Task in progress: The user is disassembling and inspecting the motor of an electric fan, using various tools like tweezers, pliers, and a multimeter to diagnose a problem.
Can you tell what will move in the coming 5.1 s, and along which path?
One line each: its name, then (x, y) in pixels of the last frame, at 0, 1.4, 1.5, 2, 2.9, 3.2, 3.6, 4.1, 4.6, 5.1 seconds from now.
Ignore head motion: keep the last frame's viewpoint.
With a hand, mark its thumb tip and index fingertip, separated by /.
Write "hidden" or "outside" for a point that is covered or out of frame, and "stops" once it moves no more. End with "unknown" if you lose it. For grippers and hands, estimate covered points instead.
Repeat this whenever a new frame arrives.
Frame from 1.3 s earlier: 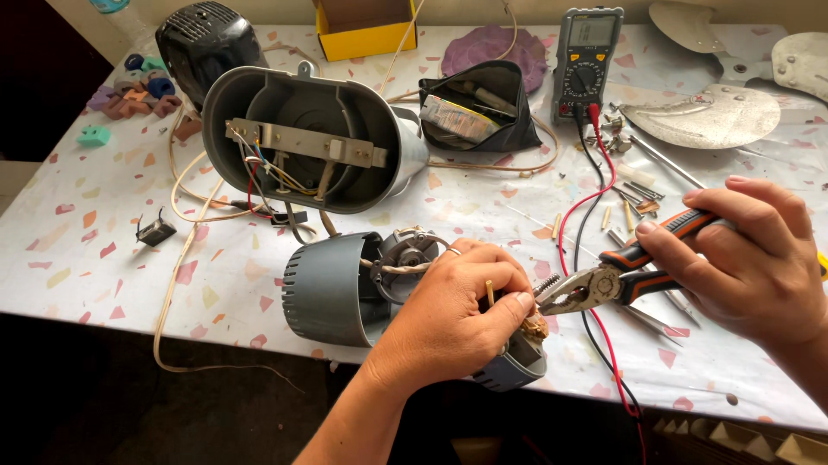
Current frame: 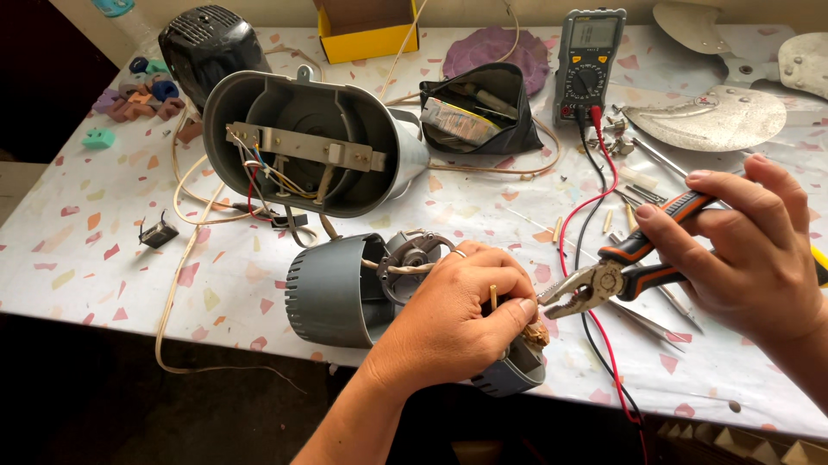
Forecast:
orange and black pliers: (631, 265) (634, 272) (632, 271) (636, 274) (635, 277) (636, 272) (645, 273) (675, 319) (655, 331) (650, 325)
left hand: (529, 305)/(527, 327) (527, 301)/(524, 326) (525, 302)/(522, 326) (522, 302)/(524, 328) (517, 300)/(524, 327) (521, 301)/(520, 323) (522, 304)/(520, 320) (517, 321)/(523, 332) (513, 331)/(525, 340) (517, 330)/(523, 336)
right hand: (653, 221)/(640, 216) (651, 222)/(661, 232) (651, 220)/(654, 227) (671, 238)/(657, 231) (666, 258)/(672, 254) (668, 245)/(659, 226) (695, 267)/(660, 224) (709, 357)/(662, 327) (686, 364)/(642, 316) (680, 340)/(634, 295)

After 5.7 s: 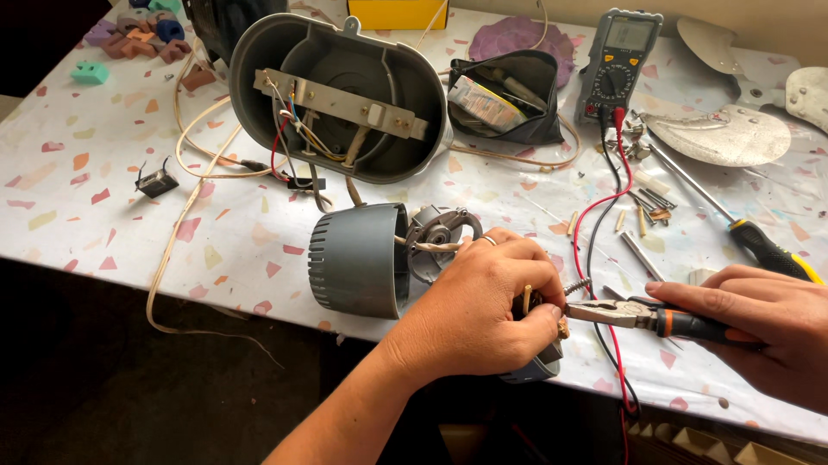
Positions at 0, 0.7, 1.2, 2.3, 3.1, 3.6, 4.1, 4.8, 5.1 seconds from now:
orange and black pliers: (662, 320) (661, 325) (660, 328) (654, 325) (712, 323) outside (803, 200) (772, 220) (772, 220)
fan motor in grey housing: (543, 346) (542, 347) (546, 347) (543, 346) (548, 338) (558, 337) (563, 326) (538, 378) (530, 353)
left hand: (550, 313)/(554, 317) (549, 313)/(556, 319) (551, 317)/(553, 323) (549, 311)/(550, 319) (546, 308)/(564, 291) (557, 296)/(575, 251) (517, 291)/(538, 266) (518, 417)/(517, 321) (508, 383)/(509, 311)
right hand: (691, 327)/(651, 285) (675, 345)/(645, 300) (651, 352)/(662, 329) (656, 352)/(626, 302) (694, 352)/(681, 308) (802, 251)/(801, 235) (790, 217)/(791, 204) unknown

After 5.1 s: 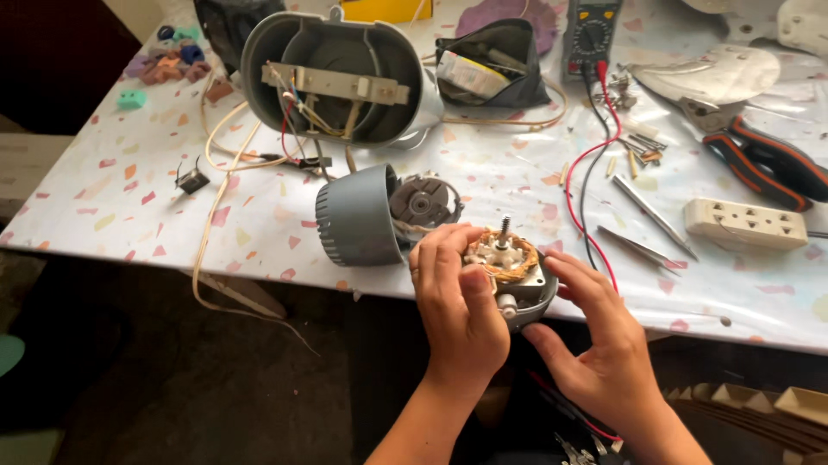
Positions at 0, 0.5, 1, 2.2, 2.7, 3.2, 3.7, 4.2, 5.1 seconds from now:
orange and black pliers: (750, 149) (750, 149) (750, 149) (750, 149) (739, 126) (704, 194) (710, 205) (626, 171) (627, 174)
fan motor in grey housing: (510, 274) (510, 264) (520, 267) (461, 291) (474, 282) (495, 251) (483, 252) (492, 246) (494, 245)
left hand: (475, 278)/(486, 236) (467, 245)/(488, 223) (478, 254)/(492, 229) (423, 279)/(428, 259) (438, 264)/(448, 245) (450, 223)/(477, 213) (451, 206)/(488, 214) (468, 193)/(504, 206) (474, 191)/(511, 212)
right hand: (538, 325)/(554, 266) (528, 315)/(544, 256) (531, 318)/(554, 253) (747, 144)/(768, 115) (734, 155)/(747, 130) (696, 213)/(703, 220) (696, 207)/(686, 179) (679, 172)/(624, 131) (633, 132)/(680, 130)

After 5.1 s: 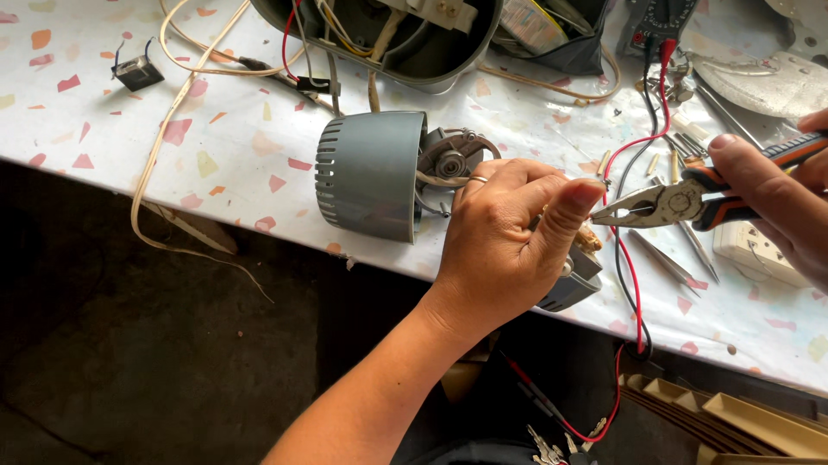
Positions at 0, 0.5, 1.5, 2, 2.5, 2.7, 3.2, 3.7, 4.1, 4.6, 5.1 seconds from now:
orange and black pliers: (712, 194) (713, 193) (742, 206) outside outside outside stops
fan motor in grey housing: (574, 262) (578, 266) (605, 246) (601, 239) (597, 231) (596, 227) (570, 266) (577, 288) (579, 296) (582, 246) (610, 218)
left hand: (586, 195)/(589, 218) (598, 201)/(595, 228) (584, 200)/(583, 203) unknown
right hand: (725, 145)/(772, 153) (715, 197)/(738, 153) (749, 201)/(787, 157) outside outside (763, 202)/(780, 165) (595, 277)/(591, 239) (593, 352)/(605, 244) (597, 371)/(598, 229) (632, 275)/(644, 190) (641, 256)/(654, 177)

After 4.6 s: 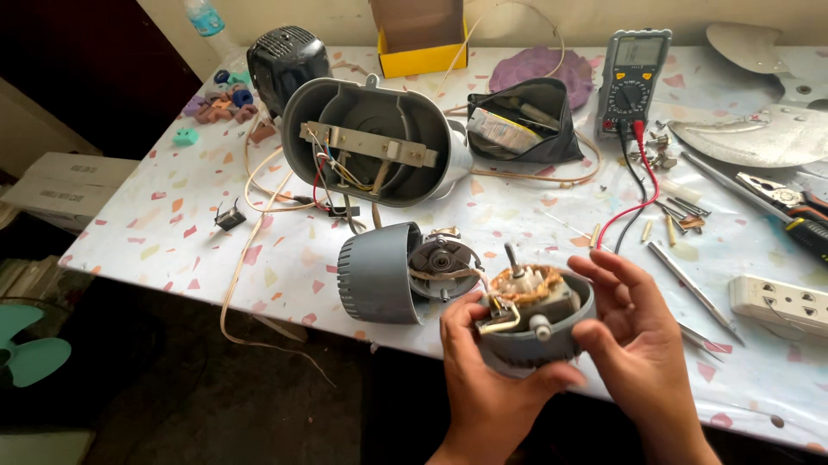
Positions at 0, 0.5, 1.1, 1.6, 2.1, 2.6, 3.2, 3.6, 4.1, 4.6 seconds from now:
fan motor in grey housing: (533, 314) (556, 289) (560, 284) (551, 291) (543, 299) (554, 290) (530, 262) stops
left hand: (578, 382)/(484, 307) (557, 351)/(501, 290) (541, 333)/(498, 274) (542, 344)/(532, 334) (532, 355)/(528, 347) (525, 350)/(517, 331) (521, 322)/(515, 303) (513, 329)/(504, 303) (492, 338)/(484, 309) (499, 345)/(496, 342)
right hand: (577, 336)/(590, 260) (583, 319)/(602, 247) (568, 332)/(618, 247) (598, 313)/(612, 274) (565, 346)/(600, 270) (548, 339)/(607, 260) (559, 261)/(567, 220) (556, 270)/(581, 217) (553, 282)/(577, 226) (547, 293)/(591, 240)

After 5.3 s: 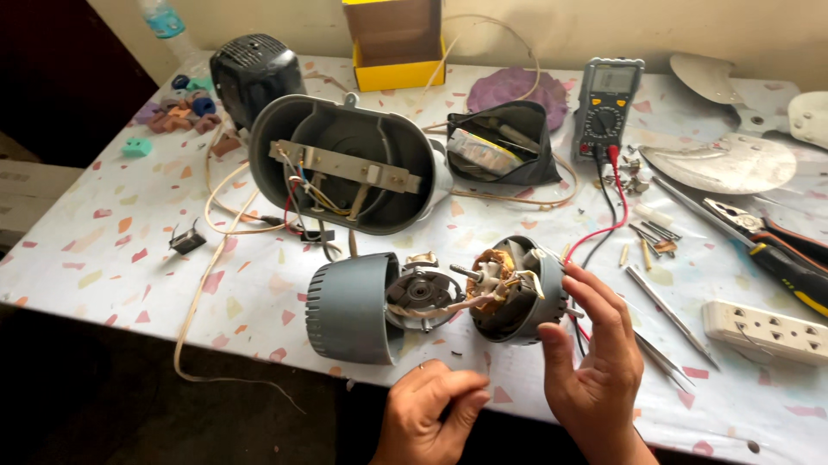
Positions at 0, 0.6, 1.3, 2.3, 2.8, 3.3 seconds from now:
left hand: (485, 393)/(485, 378) (489, 384)/(487, 366) (488, 388)/(485, 371) (487, 389)/(486, 376) (488, 389)/(487, 377) (544, 426)/(547, 411)
right hand: (558, 322)/(574, 282) (600, 308)/(589, 294) (611, 384)/(605, 379) outside outside outside

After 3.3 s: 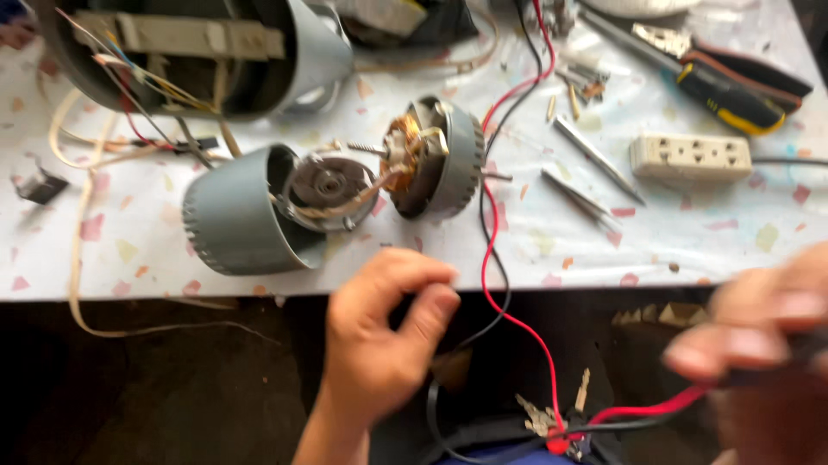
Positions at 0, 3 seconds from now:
red and black multimeter probes: (770, 366) (525, 199)
right hand: (814, 350)/(764, 332) outside

